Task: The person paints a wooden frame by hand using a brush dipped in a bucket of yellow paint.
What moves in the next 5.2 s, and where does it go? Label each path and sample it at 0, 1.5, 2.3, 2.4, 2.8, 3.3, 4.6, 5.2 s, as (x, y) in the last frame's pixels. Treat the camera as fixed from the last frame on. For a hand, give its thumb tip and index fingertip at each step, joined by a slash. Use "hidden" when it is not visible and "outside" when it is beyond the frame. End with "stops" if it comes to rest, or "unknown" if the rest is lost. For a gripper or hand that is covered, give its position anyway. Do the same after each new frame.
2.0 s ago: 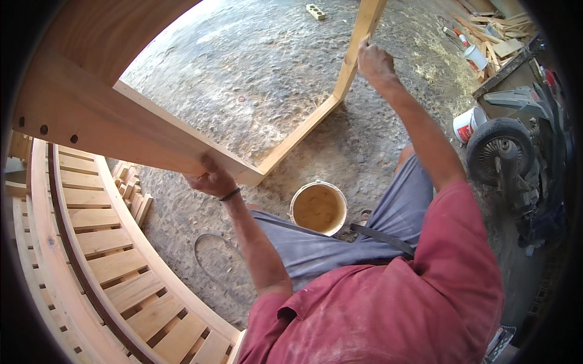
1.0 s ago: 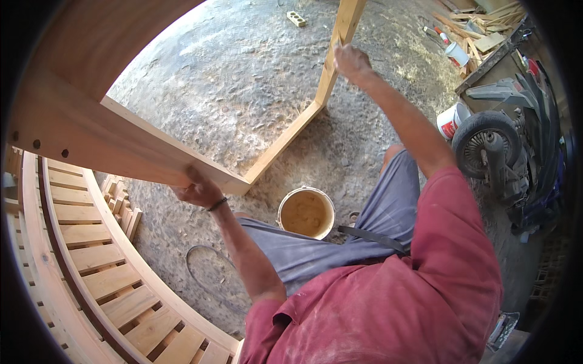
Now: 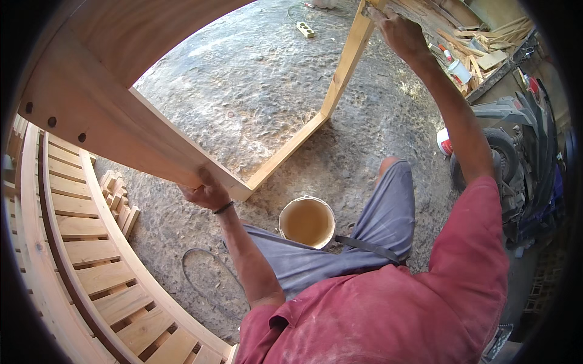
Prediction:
wooden frame with wide top board: (141, 136) (142, 135) (145, 146) (143, 149) (125, 167) (113, 170) (110, 166) (124, 161)
small flat brush / putty knife: (372, 11) (367, 19) (363, 21) (367, 38) (387, 46) outside outside (336, 148)
left hand: (199, 167)/(187, 165) (199, 166)/(190, 165) (195, 167)/(186, 166) (194, 167)/(184, 167) (176, 178)/(172, 175) (164, 184)/(158, 178) (166, 181)/(158, 176) (169, 178)/(152, 168)
right hand: (385, 22)/(376, 13) (365, 22)/(369, 19) (365, 39)/(366, 34) (365, 51)/(366, 46) (386, 56)/(383, 39) (372, 4)/outside outside (374, 5)/(371, 13)

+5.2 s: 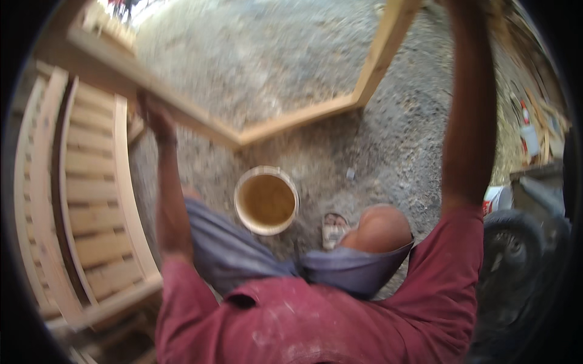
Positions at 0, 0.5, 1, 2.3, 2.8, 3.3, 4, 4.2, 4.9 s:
wooden frame with wide top board: (118, 75) (201, 137) (193, 131) (111, 76) (104, 87) (100, 92) (104, 87) (102, 87) (98, 86)
small flat brush / putty knife: (300, 123) (263, 207) hidden (272, 198) outside hidden hidden hidden hidden
left hand: (149, 99)/(142, 86) (141, 86)/(144, 71) (146, 80)/(159, 74) (149, 103)/(143, 91) (136, 108)/(134, 104) (135, 109)/(134, 104) (135, 108)/(135, 103) (135, 108)/(135, 102) (132, 106)/(133, 99)
right hand: outside (275, 199)/(279, 199) (277, 206)/(277, 199) (282, 188)/(272, 193) outside unknown

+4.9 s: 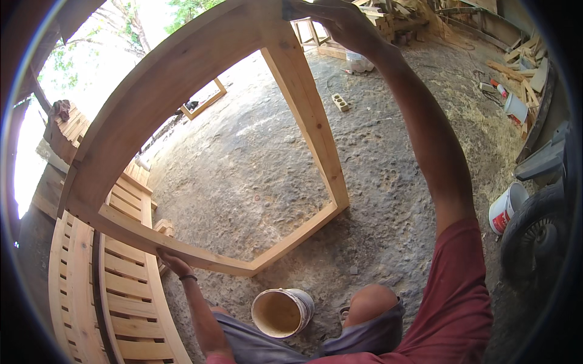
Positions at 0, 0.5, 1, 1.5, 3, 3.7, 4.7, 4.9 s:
small flat brush / putty knife: (297, 10) (288, 36) (286, 19) (288, 37) hidden (188, 76) (155, 117) (152, 124)
left hand: (157, 250)/(157, 243) (158, 250)/(155, 245) (158, 250)/(156, 245) (157, 249)/(157, 242) (156, 249)/(157, 241) (160, 251)/(164, 243) (160, 246)/(170, 239) (161, 245)/(171, 239)
right hand: (319, 14)/(309, 8) (288, 44)/(289, 32) (302, 36)/(288, 22) (296, 51)/(299, 46) (299, 24)/(284, 13) (195, 108)/(185, 77) (166, 115)/(158, 103) (161, 137)/(155, 129)

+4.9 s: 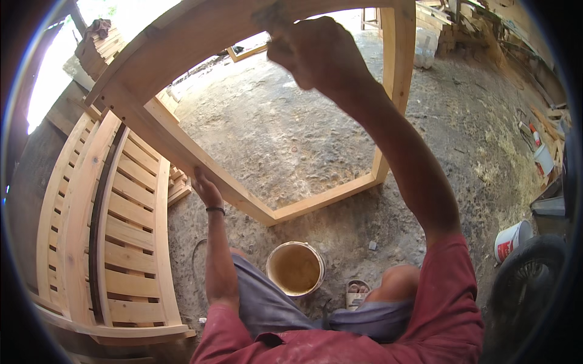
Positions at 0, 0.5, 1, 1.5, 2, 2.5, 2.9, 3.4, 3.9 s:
wooden frame with wide top board: (159, 138) (164, 135) (180, 135) (199, 139) (195, 124) (194, 125) (195, 124) (238, 199) (234, 192)
small flat brush / putty knife: (271, 20) (379, 3) (251, 46) (131, 125) (158, 63) (146, 52) (151, 18) (290, 254) hidden
left hand: (193, 168)/(203, 165) (193, 168)/(205, 165) (203, 165)/(209, 162) (201, 167)/(213, 160) (200, 168)/(214, 160) (201, 169)/(213, 159) (201, 169)/(212, 158) (201, 165)/(209, 153) (188, 166)/(196, 155)
right hand: (276, 37)/(272, 26) (404, 14)/(394, 4) (238, 72)/(251, 58) (147, 137)/(135, 106) (169, 83)/(156, 56) (184, 52)/(163, 48) (169, 7)/outside (300, 241)/(306, 239) (307, 276)/(308, 274)

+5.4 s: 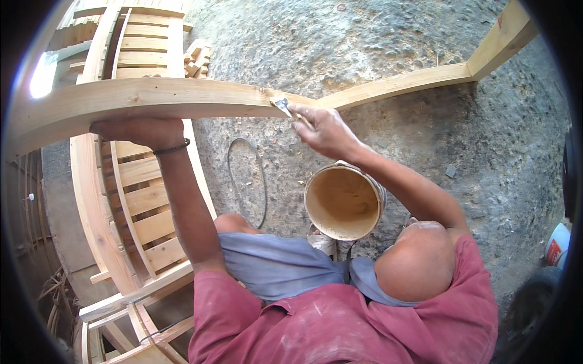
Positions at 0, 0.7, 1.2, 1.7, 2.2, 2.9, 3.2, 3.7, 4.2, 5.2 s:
wooden frame with wide top board: (128, 98) (121, 108) (116, 108) (118, 106) (114, 107) (107, 107) (107, 107) (102, 104) (92, 105) (95, 102)
small flat brush / putty knife: (288, 109) (288, 110) (292, 107) (283, 113) (280, 102) (268, 100) (261, 101) (270, 85) (181, 106) (165, 91)
left hand: (93, 129)/(95, 92) (93, 133)/(101, 94) (93, 133)/(103, 91) (93, 133)/(91, 100) (94, 137)/(96, 97) (94, 136)/(92, 102) (95, 135)/(94, 101) (111, 118)/(99, 110) (109, 124)/(105, 110) (109, 122)/(108, 106)
right hand: (298, 128)/(291, 111) (301, 123)/(294, 114) (306, 121)/(297, 112) (293, 126)/(287, 119) (303, 111)/(287, 102) (285, 115)/(275, 104) (284, 116)/(270, 99) (293, 98)/(271, 80) (197, 148)/(187, 105) (209, 99)/(186, 90)

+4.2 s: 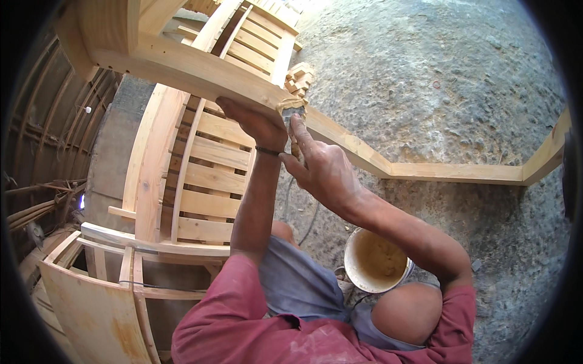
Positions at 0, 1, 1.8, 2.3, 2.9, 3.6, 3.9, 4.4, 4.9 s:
wooden frame with wide top board: (214, 77) (216, 76) (219, 77) (216, 72) (225, 65) (229, 61) (231, 57) (229, 55) (251, 51)
small flat brush / putty knife: (293, 121) (289, 104) (299, 92) (253, 64) outside (166, 26) (211, 42) (171, 26) (173, 81)
left hand: (226, 102)/(221, 88) (225, 100)/(223, 86) (228, 102)/(225, 88) (235, 102)/(248, 88) (246, 100)/(269, 87) (248, 98)/(274, 84) (249, 96)/(266, 82) (250, 95)/(279, 87) (252, 81)/(283, 73)
right hand: (292, 160)/(297, 123) (321, 128)/(305, 112) (331, 98)/(307, 93) (282, 60)/(249, 51) (231, 6)/outside (196, 20)/(172, 20) (238, 24)/(205, 31) (201, 19)/(171, 29) (195, 85)/(168, 70)

